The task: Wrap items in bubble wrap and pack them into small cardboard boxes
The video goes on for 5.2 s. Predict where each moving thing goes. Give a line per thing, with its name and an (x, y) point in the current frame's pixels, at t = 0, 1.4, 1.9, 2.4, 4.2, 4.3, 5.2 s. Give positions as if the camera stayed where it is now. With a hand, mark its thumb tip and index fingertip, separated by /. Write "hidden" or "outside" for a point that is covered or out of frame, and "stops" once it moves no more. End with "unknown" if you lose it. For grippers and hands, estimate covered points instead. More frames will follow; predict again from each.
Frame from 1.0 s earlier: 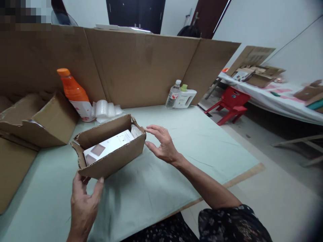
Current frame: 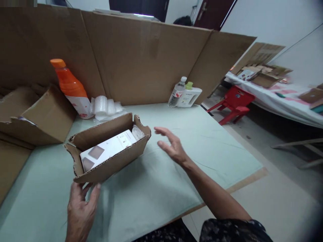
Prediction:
cardboard box with white carton: (110, 151) (178, 131) (220, 110) (214, 108) stops
small bubble wrap roll: (138, 133) (201, 137) hidden hidden hidden hidden hidden
cardboard box with purple-edged tissue packs: (11, 168) hidden hidden hidden (37, 190) (32, 193) (111, 136)
left hand: (100, 182)/(88, 173) (165, 138)/(154, 126) (206, 142)/(206, 129) (208, 155)/(206, 145) (7, 239)/outside (24, 229)/(11, 219) (98, 154)/(92, 153)
right hand: (154, 142)/(151, 129) (192, 153)/(210, 132) (214, 123)/(238, 117) unknown

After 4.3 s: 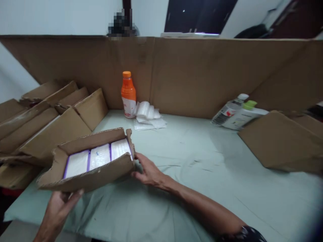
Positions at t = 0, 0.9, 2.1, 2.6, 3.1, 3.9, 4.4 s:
cardboard box with purple-edged tissue packs: (91, 163) (149, 136) hidden hidden (141, 139) (157, 142) (157, 142)
bubble wrap sheet: hidden hidden (157, 113) (160, 112) (162, 106) (201, 170) (202, 195)
left hand: (82, 186)/(76, 175) (134, 152)/(129, 149) unknown

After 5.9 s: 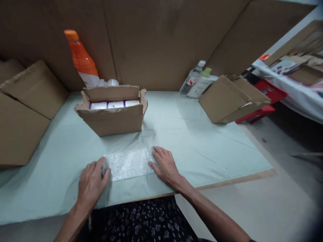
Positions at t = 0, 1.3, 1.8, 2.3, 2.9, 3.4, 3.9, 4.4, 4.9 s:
cardboard box with purple-edged tissue packs: (114, 112) (114, 112) (114, 112) (114, 112) (115, 110) (150, 126) (159, 123) (288, 154) (280, 140)
bubble wrap sheet: (129, 164) (112, 101) (114, 104) (116, 103) (117, 105) (150, 126) (153, 123) hidden hidden
left hand: (107, 167)/(104, 159) (78, 117)/(84, 110) (96, 107)/(91, 110) (110, 100)/(94, 106) (96, 125)/(89, 117) (124, 141)/(122, 135) (136, 139)/(129, 133) (168, 159)/(168, 154) (159, 161)/(159, 156)
right hand: (151, 161)/(151, 155) (151, 101)/(140, 97) (138, 104)/(135, 108) (128, 100)/(134, 106) (137, 120)/(138, 109) (171, 145)/(175, 134) (175, 148)/(184, 117) (274, 170)/(307, 173) (262, 164)/(280, 164)

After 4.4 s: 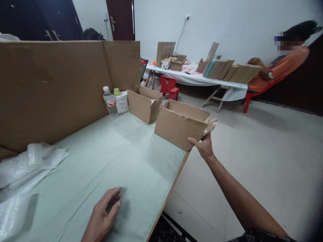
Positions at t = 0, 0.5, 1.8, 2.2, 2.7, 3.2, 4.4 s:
cardboard box with purple-edged tissue packs: (182, 126) (174, 119) (159, 126) stops
bubble wrap strip: (13, 215) (13, 215) (13, 215) (13, 215) (13, 215) (66, 186) (105, 209)
left hand: (119, 199)/(120, 190) (111, 211)/(113, 200) outside unknown
right hand: (187, 137)/(198, 127) (181, 137)/(189, 129) (70, 210)/(63, 208) (70, 210)/(63, 209) outside (66, 204)/(68, 206) (92, 218)/(86, 211)

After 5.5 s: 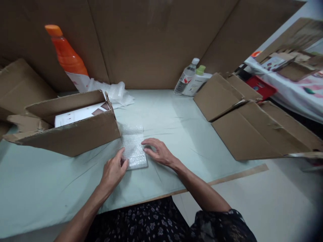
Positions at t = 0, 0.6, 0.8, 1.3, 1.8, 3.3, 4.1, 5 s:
cardboard box with white carton: (71, 125) (71, 125) (71, 125) (71, 125) (71, 125) (71, 125) (71, 125) (86, 126)
bubble wrap strip: (134, 149) (130, 150) (125, 153) (129, 155) (139, 152) (114, 166) (34, 110) outside
left hand: (126, 159)/(125, 149) (127, 168)/(131, 158) (127, 163)/(129, 153) (128, 169)/(132, 157) (128, 156)/(127, 148) (123, 159)/(124, 155) (52, 155)/(17, 150) (72, 147)/(46, 140)
right hand: (144, 149)/(140, 145) (139, 160)/(133, 158) (142, 158)/(137, 154) (139, 164)/(134, 159) (141, 166)/(136, 158) (140, 163)/(136, 148) (84, 102)/(90, 101) (37, 104)/(41, 103)

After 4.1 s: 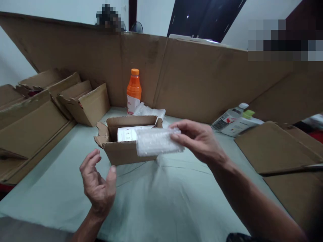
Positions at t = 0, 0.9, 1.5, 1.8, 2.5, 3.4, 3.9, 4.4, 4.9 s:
cardboard box with white carton: (130, 140) (133, 143) (131, 142) (132, 141) (136, 140) (140, 160) (173, 161) (177, 163) (183, 162)
bubble wrap strip: (158, 141) (115, 130) (113, 141) (113, 136) (116, 133) (119, 154) (168, 183) (174, 184) (188, 186)
left hand: (114, 165)/(99, 154) (119, 159)/(105, 148) (118, 159)/(106, 148) (118, 159)/(106, 147) (124, 156)/(116, 146) (123, 177)/(114, 164) (144, 208)/(147, 200) (165, 206)/(159, 187) (172, 204)/(162, 180)
right hand: (170, 135)/(168, 133) (113, 119)/(114, 118) (107, 134)/(111, 133) (132, 123)/(128, 121) (158, 150)/(158, 138) (170, 187)/(172, 167) (193, 168)/(192, 157) (193, 199)/(187, 183) (205, 206)/(203, 186)

